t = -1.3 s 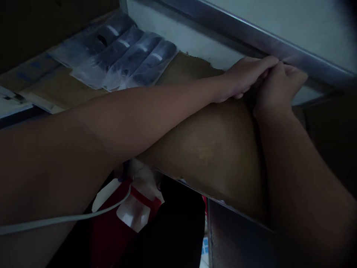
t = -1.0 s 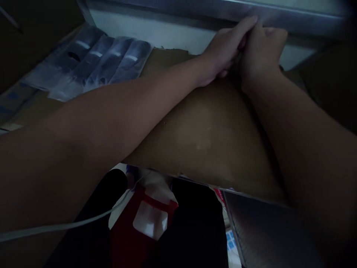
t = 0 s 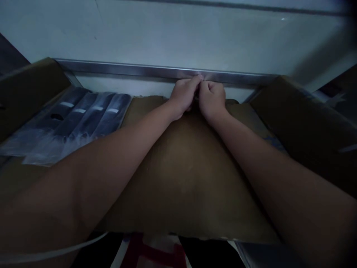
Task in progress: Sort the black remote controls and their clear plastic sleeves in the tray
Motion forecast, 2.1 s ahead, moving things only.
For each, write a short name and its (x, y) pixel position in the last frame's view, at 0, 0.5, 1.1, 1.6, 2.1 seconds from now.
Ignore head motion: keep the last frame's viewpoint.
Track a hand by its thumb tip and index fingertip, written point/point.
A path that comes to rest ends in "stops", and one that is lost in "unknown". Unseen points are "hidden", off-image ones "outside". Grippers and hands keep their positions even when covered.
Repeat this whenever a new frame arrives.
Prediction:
left hand: (202, 73)/(192, 90) (202, 76)/(195, 90) (202, 75)/(199, 95) (183, 85)/(180, 104) outside
right hand: (202, 79)/(197, 95) (202, 81)/(199, 95) (203, 81)/(203, 99) (208, 88)/(207, 105) (221, 262)/outside

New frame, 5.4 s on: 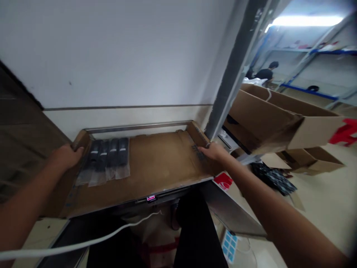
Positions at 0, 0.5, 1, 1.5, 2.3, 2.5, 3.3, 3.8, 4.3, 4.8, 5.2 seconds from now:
black remote control: (123, 152) (123, 152) (123, 152) (123, 152) (123, 152) (130, 147) (149, 144) (154, 142) (156, 141) (154, 139) (160, 146)
clear plastic sleeve: (123, 158) (123, 158) (123, 158) (123, 158) (123, 158) (128, 153) (149, 152) (159, 149) (159, 145) (156, 142) (156, 143)
left hand: (88, 148)/(73, 151) (91, 146)/(71, 152) (92, 146)/(72, 150) (86, 146)/(71, 146) (91, 142)/(80, 139) (134, 144)/(125, 145) (144, 125)/(147, 134) (145, 125)/(150, 134) (145, 127)/(147, 134) (141, 125)/(144, 129) (142, 124)/(144, 129)

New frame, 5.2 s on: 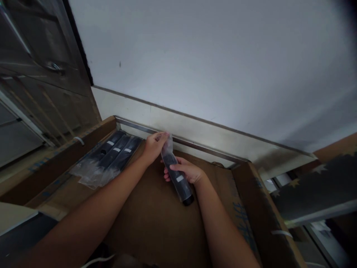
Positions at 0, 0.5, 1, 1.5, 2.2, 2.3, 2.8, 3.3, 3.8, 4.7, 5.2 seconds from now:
black remote control: (179, 179) (177, 174) (202, 176) (222, 183) (226, 183) (227, 183) (229, 186) (231, 189) (233, 192) stops
clear plastic sleeve: (176, 169) (164, 154) (158, 149) (183, 183) (187, 192) (187, 192) (186, 191) (187, 190) (191, 172) (193, 165) (194, 165)
left hand: (170, 134)/(170, 140) (144, 125)/(154, 127) (136, 129)/(143, 130) (180, 147)/(177, 156) (184, 154)/(181, 158) (184, 154)/(181, 158) (184, 154)/(180, 158) (184, 153)/(180, 158) (178, 146)/(177, 146) (170, 149)/(177, 147) (169, 149)/(175, 146)
right hand: (170, 168)/(164, 162) (170, 169)/(166, 163) (191, 171)/(196, 171) (217, 172)/(225, 168) (219, 170)/(222, 166) (221, 170)/(224, 167) (222, 169)/(223, 168) (217, 167)/(219, 166) (183, 158)/(189, 171) (205, 156)/(209, 168) (208, 157)/(213, 168)

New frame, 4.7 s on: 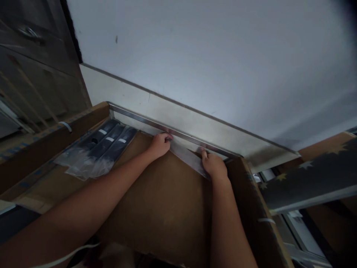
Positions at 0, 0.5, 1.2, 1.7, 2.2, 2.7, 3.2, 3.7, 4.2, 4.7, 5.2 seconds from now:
clear plastic sleeve: (189, 158) (189, 158) (187, 157) (180, 156) (179, 156) (179, 156) (180, 157) (182, 157) (180, 156) (177, 154) (177, 155)
left hand: (167, 142)/(173, 139) (165, 142)/(171, 139) (174, 150)/(177, 150) (175, 149)/(172, 151) (168, 142)/(165, 144) stops
right hand: (201, 149)/(203, 161) (203, 150)/(207, 161) (198, 153)/(202, 155) (185, 150)/(188, 157) (194, 150)/(197, 157) (197, 152)/(198, 157) (199, 152)/(199, 157) (202, 154)/(202, 159) (199, 151)/(199, 156) (191, 151)/(185, 151) (191, 152)/(185, 151)

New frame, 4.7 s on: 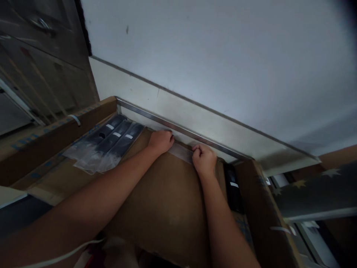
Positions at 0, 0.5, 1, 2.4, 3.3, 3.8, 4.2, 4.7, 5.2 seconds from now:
black remote control: (126, 141) (126, 141) (126, 141) (128, 150) (145, 160) (146, 156) (153, 162) (156, 164) (158, 164)
clear plastic sleeve: (120, 147) (120, 147) (120, 147) (116, 158) (135, 159) (139, 156) (147, 162) (151, 165) (163, 162)
left hand: (173, 137)/(169, 139) (173, 137)/(170, 140) (171, 135)/(168, 137) (145, 150)/(141, 137) (160, 172)/(165, 158) outside (79, 222)/(82, 203) (147, 182)/(147, 155) (144, 175)/(148, 157)
right hand: (199, 150)/(192, 150) (198, 151)/(192, 150) (181, 154)/(176, 157) (175, 155)/(169, 158) (166, 153)/(166, 159) (168, 149)/(168, 154) (180, 152)/(178, 158) (177, 153)/(178, 156) (186, 154)/(181, 142)

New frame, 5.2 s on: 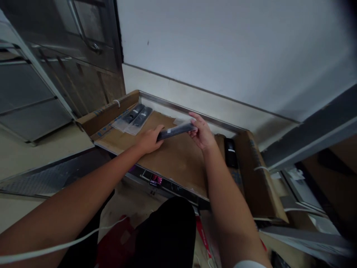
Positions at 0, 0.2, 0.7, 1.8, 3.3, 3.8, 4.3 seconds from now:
black remote control: (171, 132) (167, 130) (175, 150) (118, 209) (117, 215) (125, 210) (135, 212)
clear plastic sleeve: (175, 130) (171, 127) (180, 145) (115, 209) (101, 207) (143, 162) (165, 139)
left hand: (162, 139)/(164, 128) (160, 136)/(163, 128) (170, 161)/(173, 144) (103, 186)/(103, 197) (105, 179)/(106, 176) unknown
right hand: (190, 118)/(187, 113) (187, 119)/(184, 117) (171, 147)/(171, 146) (112, 231)/(112, 215) (110, 240)/(110, 224) (115, 240)/(121, 227) (124, 245)/(123, 222)

